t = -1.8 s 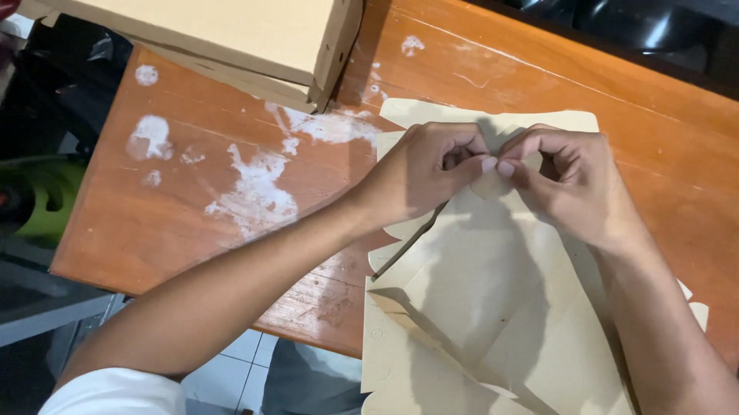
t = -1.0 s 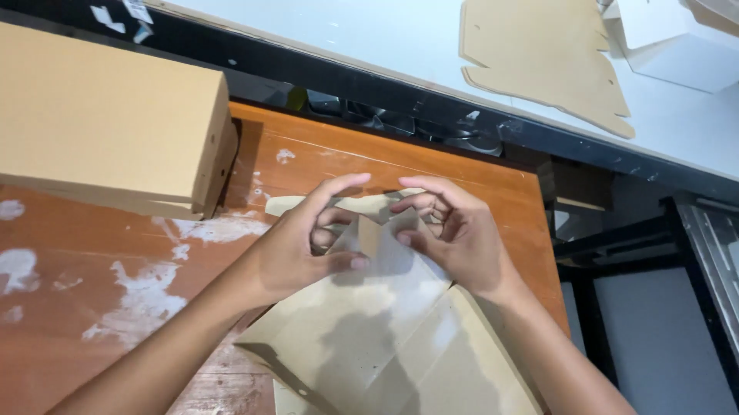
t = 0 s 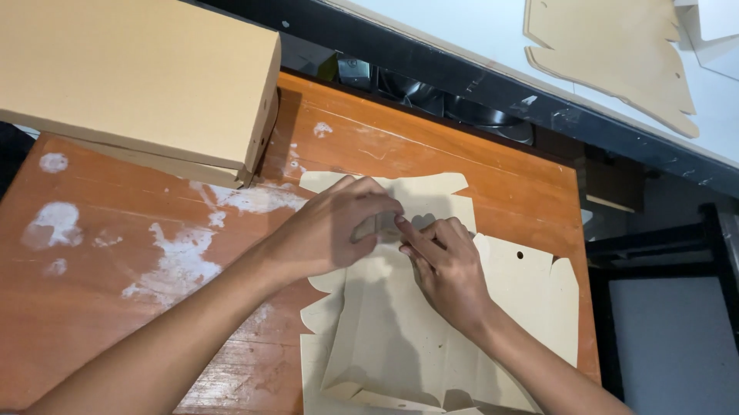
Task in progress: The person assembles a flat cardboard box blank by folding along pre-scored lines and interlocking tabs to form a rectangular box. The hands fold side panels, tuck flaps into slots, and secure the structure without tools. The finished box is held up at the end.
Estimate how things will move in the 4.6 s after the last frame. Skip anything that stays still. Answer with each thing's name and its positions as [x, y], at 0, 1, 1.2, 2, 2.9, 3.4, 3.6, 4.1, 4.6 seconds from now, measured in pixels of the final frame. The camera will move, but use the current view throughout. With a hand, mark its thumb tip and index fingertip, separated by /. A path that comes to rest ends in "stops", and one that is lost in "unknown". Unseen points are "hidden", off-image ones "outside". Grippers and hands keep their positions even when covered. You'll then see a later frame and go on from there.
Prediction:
brown cardboard box blank: [433, 323] [432, 343] [435, 346] [438, 350] [447, 343] [436, 341] [424, 334] [417, 309] [417, 309]
left hand: [376, 238]/[397, 209] [377, 258]/[387, 263] [392, 322]/[398, 258] [420, 336]/[437, 276] [403, 290]/[423, 271] [401, 290]/[432, 266] [399, 274]/[424, 261] [398, 252]/[419, 223] [379, 253]/[428, 253]
right hand: [405, 244]/[399, 230] [431, 283]/[417, 267] [438, 294]/[417, 272] [450, 330]/[446, 286] [463, 288]/[470, 243] [444, 293]/[441, 233] [446, 275]/[439, 231] [450, 250]/[444, 242] [449, 276]/[432, 266]

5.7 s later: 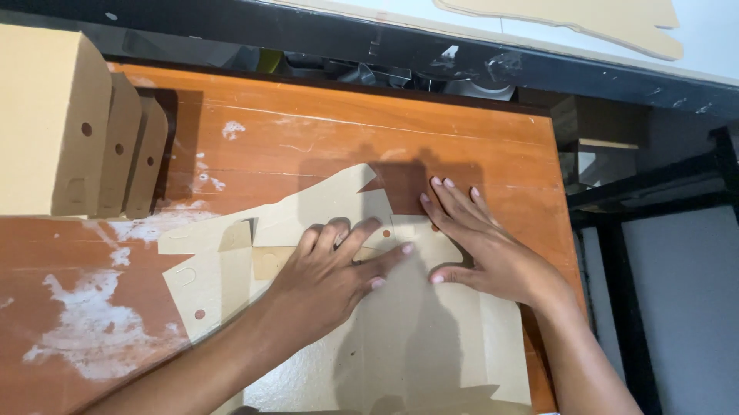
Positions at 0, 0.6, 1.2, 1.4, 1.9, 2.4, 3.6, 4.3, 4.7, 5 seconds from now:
brown cardboard box blank: [375, 329] [359, 335] [327, 341] [326, 338] [330, 339] [335, 340] [336, 333] [332, 325] [329, 327] [326, 331]
left hand: [379, 279]/[411, 247] [360, 284]/[375, 230] [351, 261]/[341, 188] [344, 268]/[355, 221] [346, 267]/[359, 242] [382, 324]/[367, 246] [389, 328]/[400, 257] [407, 304]/[418, 246] stops
right hand: [428, 279]/[421, 198] [417, 291]/[415, 217] [371, 245]/[356, 214] [377, 242]/[367, 212] [395, 242]/[392, 233] [411, 280]/[392, 261] [430, 250]/[410, 194] [451, 261]/[443, 238] [441, 274]/[439, 246] [429, 280]/[439, 233]

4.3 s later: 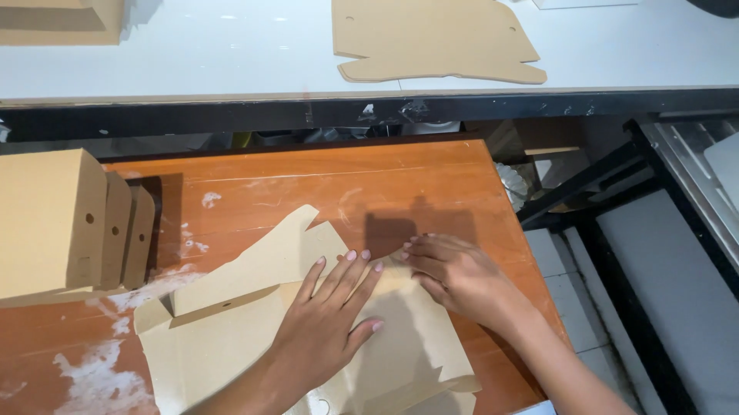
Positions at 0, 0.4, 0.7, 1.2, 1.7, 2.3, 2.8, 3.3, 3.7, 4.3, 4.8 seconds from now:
brown cardboard box blank: [318, 352] [314, 354] [312, 358] [326, 356] [351, 360] [345, 331] [328, 319] [327, 303] [323, 301] [311, 292] [301, 288]
left hand: [381, 320]/[380, 266] [382, 321]/[380, 267] [384, 323]/[382, 269] [370, 413]/[384, 339] outside outside/[279, 397] [264, 414]/[258, 370] outside/[272, 377] outside/[273, 376] outside/[267, 393] [290, 412]/[258, 407]
right hand: [414, 275]/[405, 257] [406, 288]/[402, 264] [396, 295]/[401, 253] [423, 302]/[414, 274] [491, 307]/[493, 313] [472, 387]/[470, 365] outside outside/[314, 405] [330, 402]/[325, 381] outside/[334, 376] outside/[337, 376]

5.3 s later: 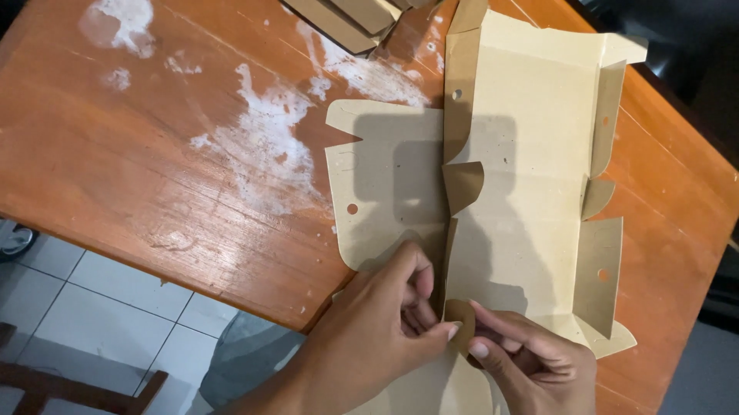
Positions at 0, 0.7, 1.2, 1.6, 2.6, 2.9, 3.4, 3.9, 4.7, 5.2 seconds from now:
brown cardboard box blank: [520, 202] [518, 203] [510, 203] [506, 202] [537, 186] [532, 174] [568, 198] [592, 210] [591, 212] [602, 212]
left hand: [452, 330]/[417, 300] [441, 324]/[416, 301] [437, 328]/[416, 305] [463, 347]/[426, 326] [542, 345]/[543, 341] [527, 350]/[533, 315] [541, 325]/[527, 335] [550, 325]/[551, 331] [548, 335]/[528, 355] [530, 328]/[528, 351]
right hand: [470, 344]/[474, 303] [466, 348]/[473, 307] [460, 351]/[470, 313] [441, 345]/[444, 323] [600, 318]/[625, 233] [571, 300]/[547, 271] [558, 332]/[576, 288] [570, 332]/[608, 276] [556, 338]/[609, 273] [579, 347]/[628, 273]

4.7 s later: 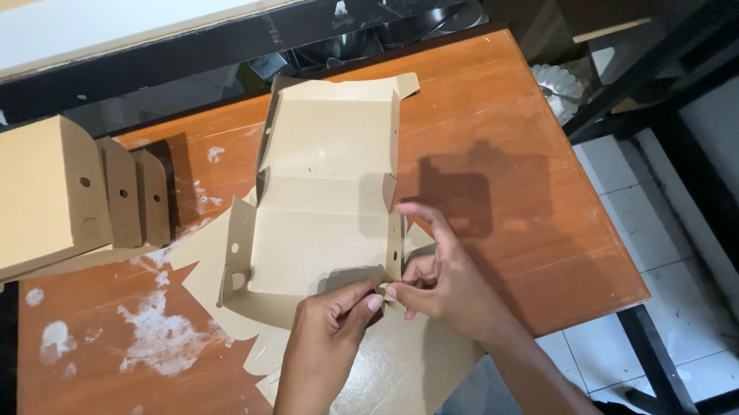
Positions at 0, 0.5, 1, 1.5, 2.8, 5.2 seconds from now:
brown cardboard box blank: [323, 205] [320, 204] [313, 207] [319, 210] [343, 206] [398, 286]
left hand: [380, 294]/[385, 317] [370, 299]/[383, 314] [376, 291]/[390, 294] [301, 301]/[314, 265] [271, 271]/[289, 254] [329, 331]/[316, 348]
right hand: [389, 290]/[394, 215] [382, 290]/[394, 208] [380, 286]/[393, 233] [424, 259]/[412, 195] [309, 235]/[313, 223] unknown

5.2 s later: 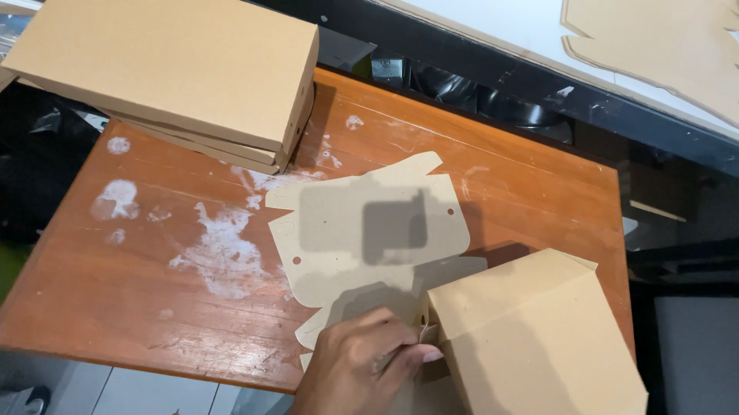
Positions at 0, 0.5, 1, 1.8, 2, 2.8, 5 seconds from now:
brown cardboard box blank: [531, 340] [517, 319] [518, 296] [459, 296] [434, 306] [378, 336] [368, 287]
left hand: [431, 344]/[407, 353] [420, 331]/[409, 340] [403, 305]/[393, 274] [399, 319]/[400, 306] [462, 369]/[437, 337] [467, 319]/[448, 272] unknown

